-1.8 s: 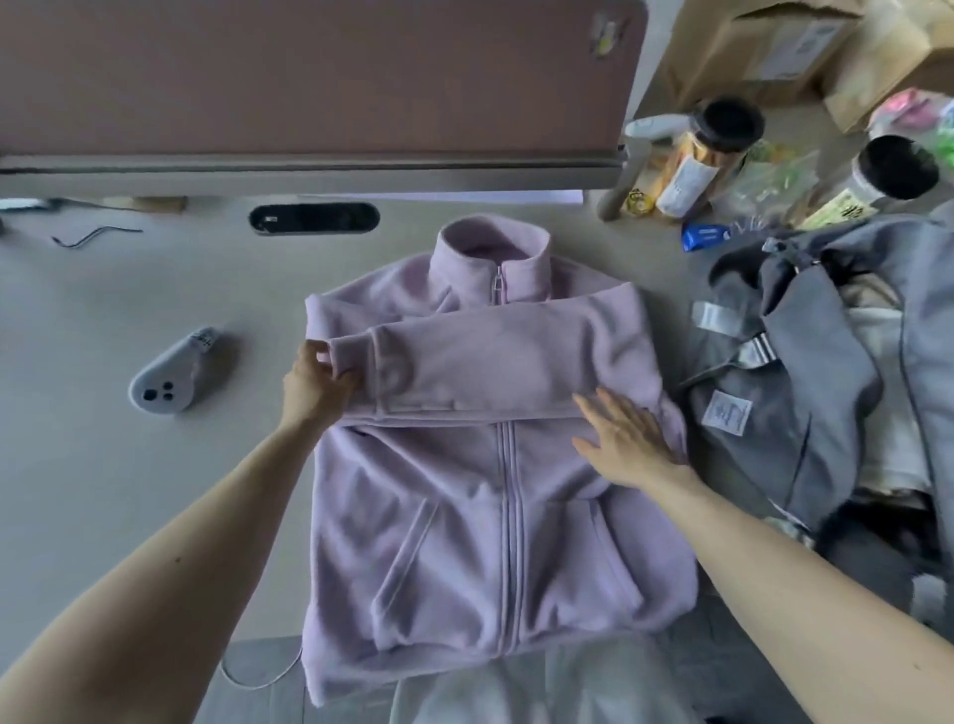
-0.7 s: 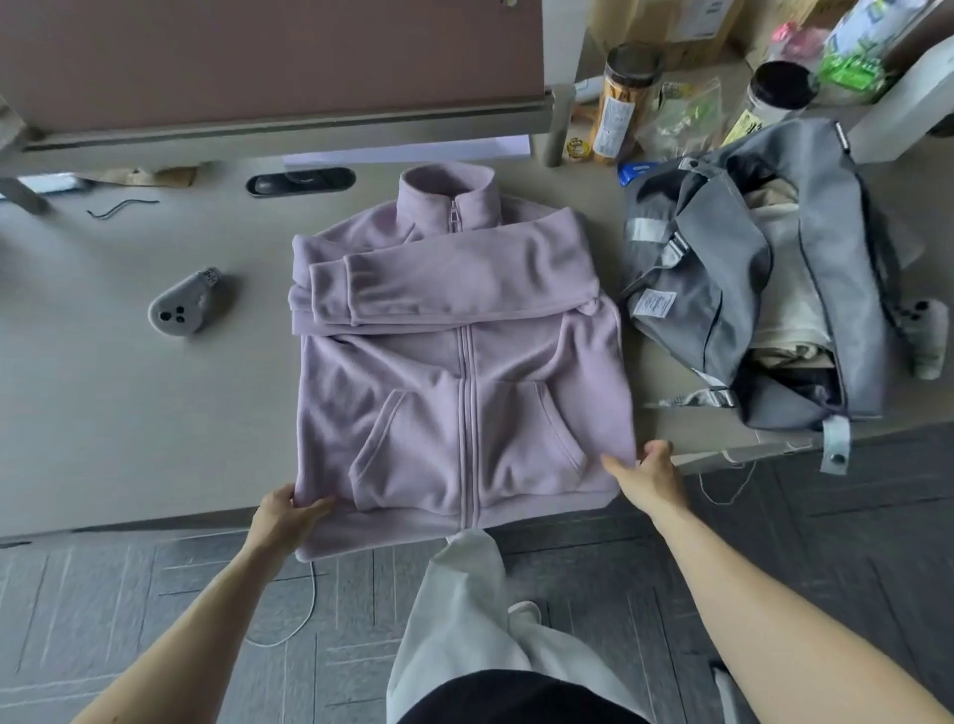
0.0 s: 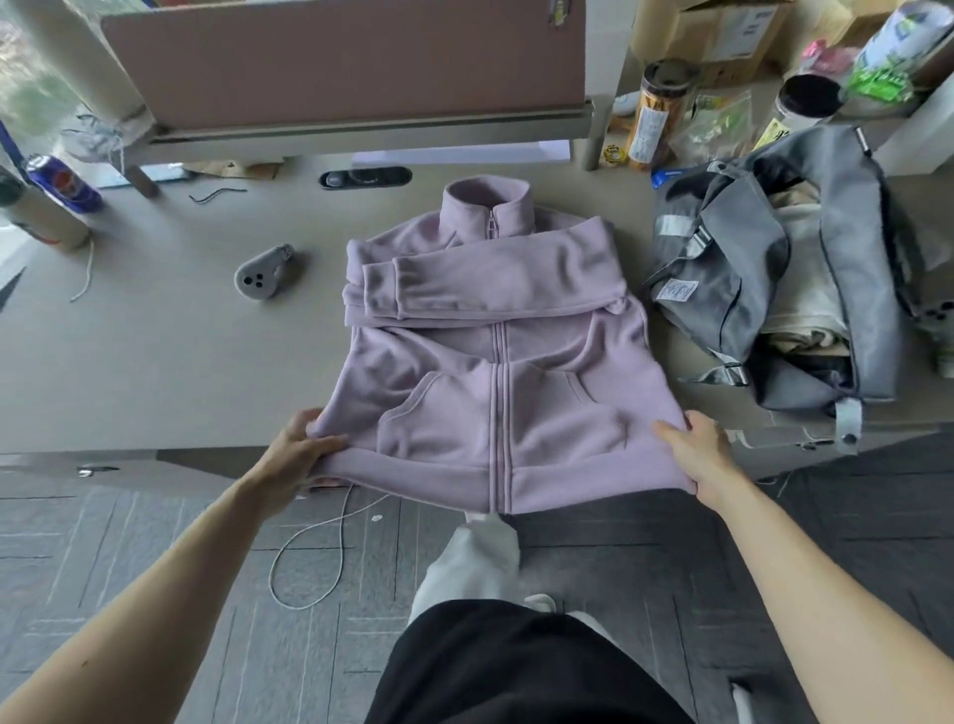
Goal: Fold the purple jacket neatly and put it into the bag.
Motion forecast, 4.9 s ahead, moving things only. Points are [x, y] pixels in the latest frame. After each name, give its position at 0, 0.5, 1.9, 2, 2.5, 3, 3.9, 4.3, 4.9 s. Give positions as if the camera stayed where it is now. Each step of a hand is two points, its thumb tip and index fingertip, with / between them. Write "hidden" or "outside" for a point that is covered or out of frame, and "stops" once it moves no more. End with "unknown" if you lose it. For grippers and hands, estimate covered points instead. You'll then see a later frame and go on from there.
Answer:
purple fleece jacket: [495, 351] [495, 280] [491, 268] [492, 274] [493, 286] [495, 288] [489, 276] [487, 278] [417, 275]
left hand: [348, 442]/[340, 419] [323, 283]/[337, 275] [488, 238]/[489, 215] [500, 249]/[501, 224] [472, 256]/[470, 237] [424, 289]/[407, 268] [373, 300]/[352, 340] [344, 305]/[343, 313] [307, 240]/[303, 242]
right hand: [655, 421]/[662, 432] [685, 285]/[673, 289] [525, 215]/[529, 189] [507, 237]/[505, 213] [513, 253]/[516, 233] [546, 279]/[558, 257] [495, 289]/[511, 260] [494, 283]/[507, 257] [433, 289]/[435, 261]

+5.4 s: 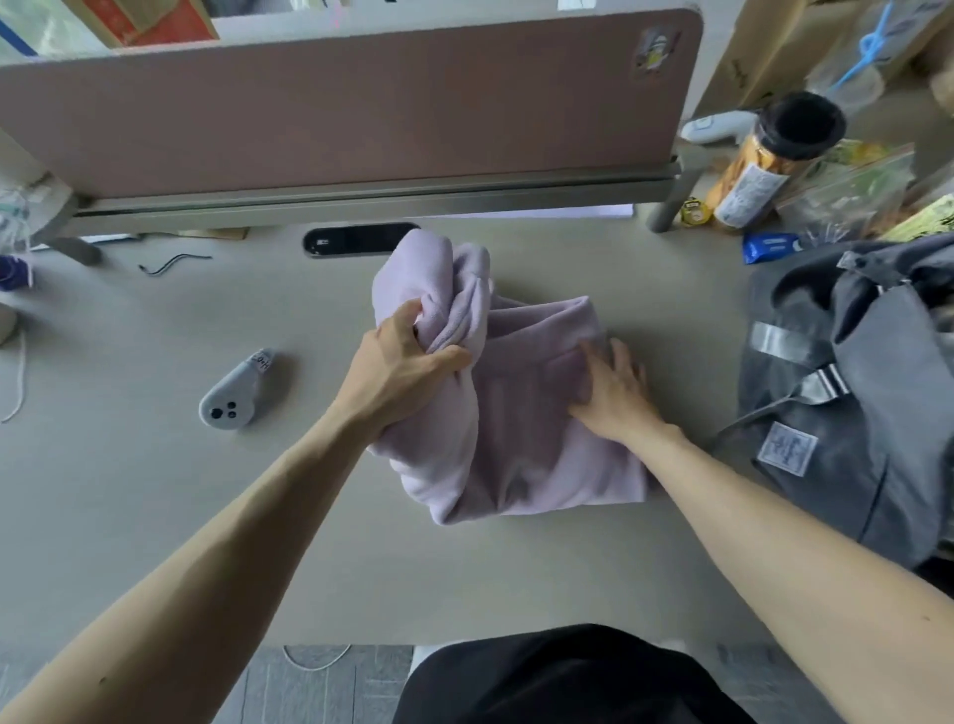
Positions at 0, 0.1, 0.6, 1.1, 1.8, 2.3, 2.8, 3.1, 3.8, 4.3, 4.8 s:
purple fleece jacket: [499, 396] [506, 397] [529, 390] [523, 394] [516, 399] [520, 403] [544, 414] [635, 442] outside outside outside
left hand: [464, 348]/[439, 333] [508, 350]/[488, 333] [602, 434]/[585, 379] [530, 369]/[510, 314] [540, 481]/[512, 391] [512, 431]/[446, 368] [500, 390]/[492, 385] [587, 411]/[584, 387] outside outside outside
right hand: [559, 393]/[584, 337] [576, 408]/[608, 362] [609, 373]/[632, 366] [577, 420]/[578, 382] [551, 360]/[583, 368] [557, 369]/[589, 392] [594, 418]/[620, 395] [717, 457]/[732, 416] outside outside outside

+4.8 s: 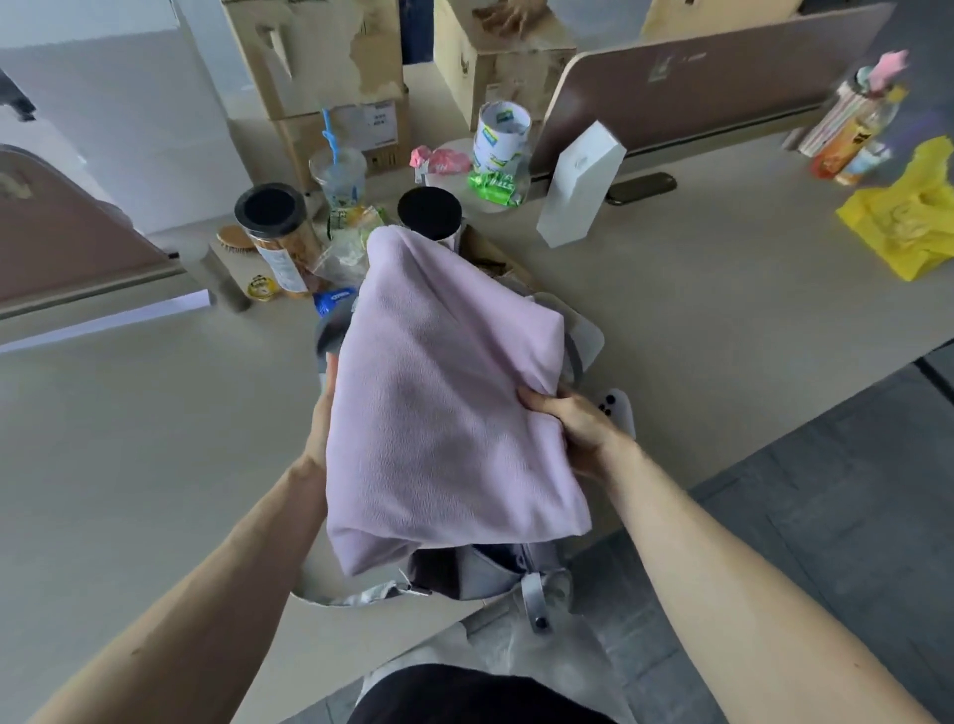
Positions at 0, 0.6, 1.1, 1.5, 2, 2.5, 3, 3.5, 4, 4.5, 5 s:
purple fleece jacket: [444, 406] [503, 424] [495, 426] [458, 429] [440, 409] [406, 406] [402, 426] [414, 416] [424, 410] [418, 421] [444, 423]
gray duffel bag: [455, 560] [496, 433] [500, 440] [477, 442] [446, 443] [451, 434] [439, 436] [469, 424] [476, 418] [439, 417] [429, 387]
left hand: [346, 356]/[400, 355] [412, 456]/[369, 435] [350, 398]/[351, 435] [339, 379]/[329, 410] [287, 521]/[281, 489] [287, 487]/[296, 460] [419, 441]/[419, 384] [483, 438]/[448, 373] [442, 364]/[417, 344] [450, 394]/[425, 329] [479, 385]/[458, 339]
right hand: [515, 393]/[509, 383] [550, 389]/[547, 373] [534, 380]/[532, 361] [488, 384]/[485, 372] [492, 371]/[497, 373] [468, 369]/[475, 366] [481, 437]/[472, 432] [528, 416]/[544, 412] [536, 371]/[542, 354] [502, 253]/[508, 252] [491, 205]/[514, 231]

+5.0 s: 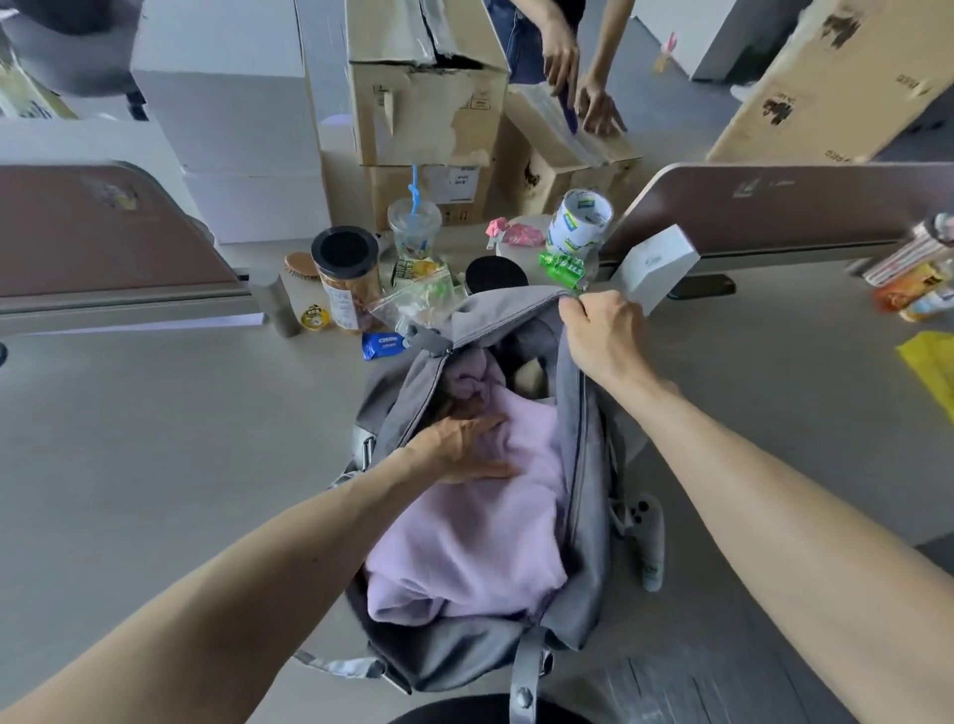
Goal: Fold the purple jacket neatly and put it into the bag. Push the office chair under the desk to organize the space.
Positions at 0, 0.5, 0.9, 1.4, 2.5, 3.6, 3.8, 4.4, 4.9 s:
purple fleece jacket: [474, 505] [458, 486] [468, 481] [471, 480] [441, 471] stops
gray duffel bag: [484, 493] [476, 492] [480, 495] [486, 487] [469, 512] [496, 533] stops
left hand: [517, 471]/[501, 414] [361, 519]/[372, 513] [350, 616]/[338, 600] [391, 582]/[358, 572] [450, 604]/[450, 602] unknown
right hand: [571, 301]/[591, 335] [407, 603]/[400, 534] [448, 573]/[414, 525] [508, 590]/[528, 564] [477, 649]/[459, 605] unknown

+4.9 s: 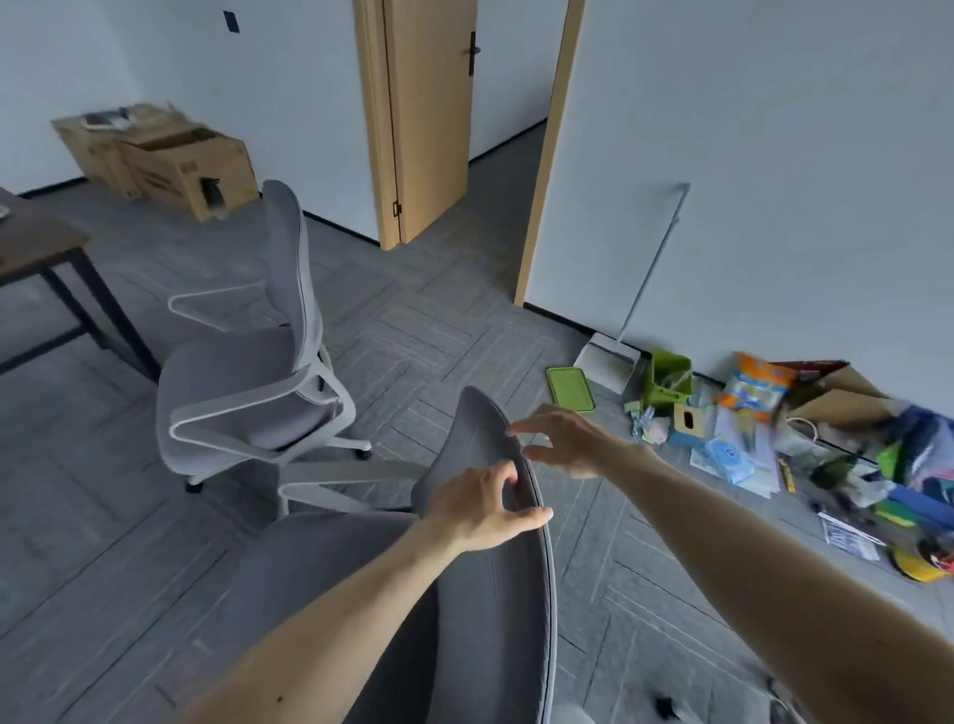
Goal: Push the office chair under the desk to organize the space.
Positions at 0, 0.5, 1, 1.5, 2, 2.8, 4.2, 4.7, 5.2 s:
gray office chair: [417, 597] [391, 628] [388, 629] [372, 615] [262, 636] outside outside outside outside
left hand: [551, 510]/[513, 492] [526, 448]/[498, 458] [541, 513]/[526, 550] [462, 624]/[481, 661] [300, 624]/[320, 660] outside outside outside outside
right hand: [522, 449]/[506, 429] [460, 399]/[475, 408] [490, 437]/[498, 432] [456, 431]/[460, 428] [306, 432]/[315, 433] outside outside outside outside

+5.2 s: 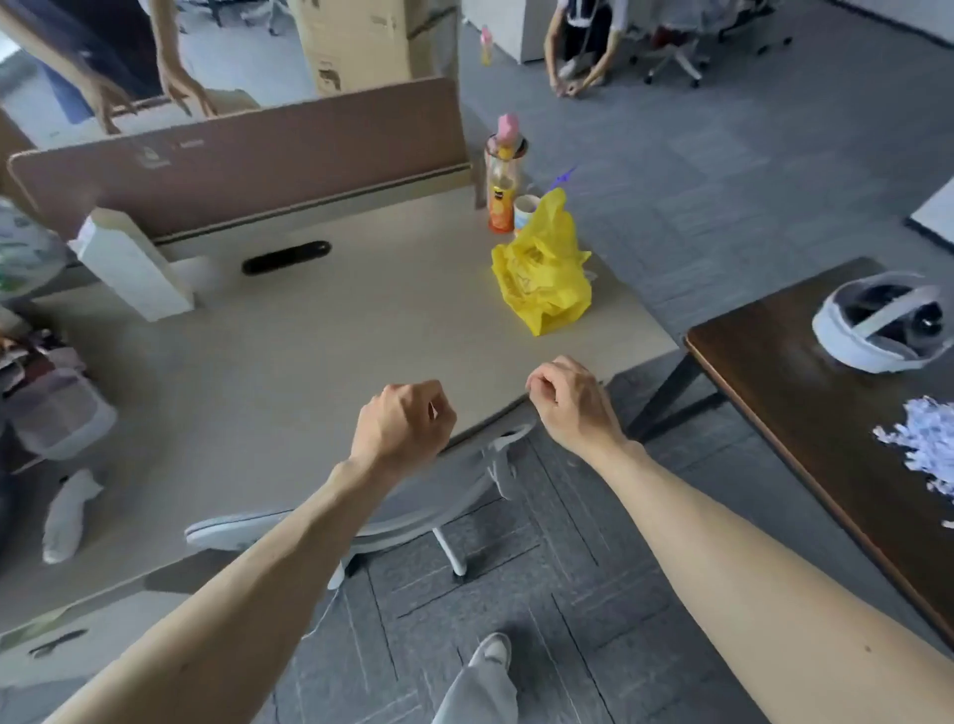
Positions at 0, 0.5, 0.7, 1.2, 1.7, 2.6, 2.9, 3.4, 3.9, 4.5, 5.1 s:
gray office chair: outside outside outside outside outside outside outside outside outside outside [758, 710]
left hand: [435, 408]/[439, 417] outside/[931, 653] outside unknown
right hand: [538, 385]/[534, 397] outside outside unknown

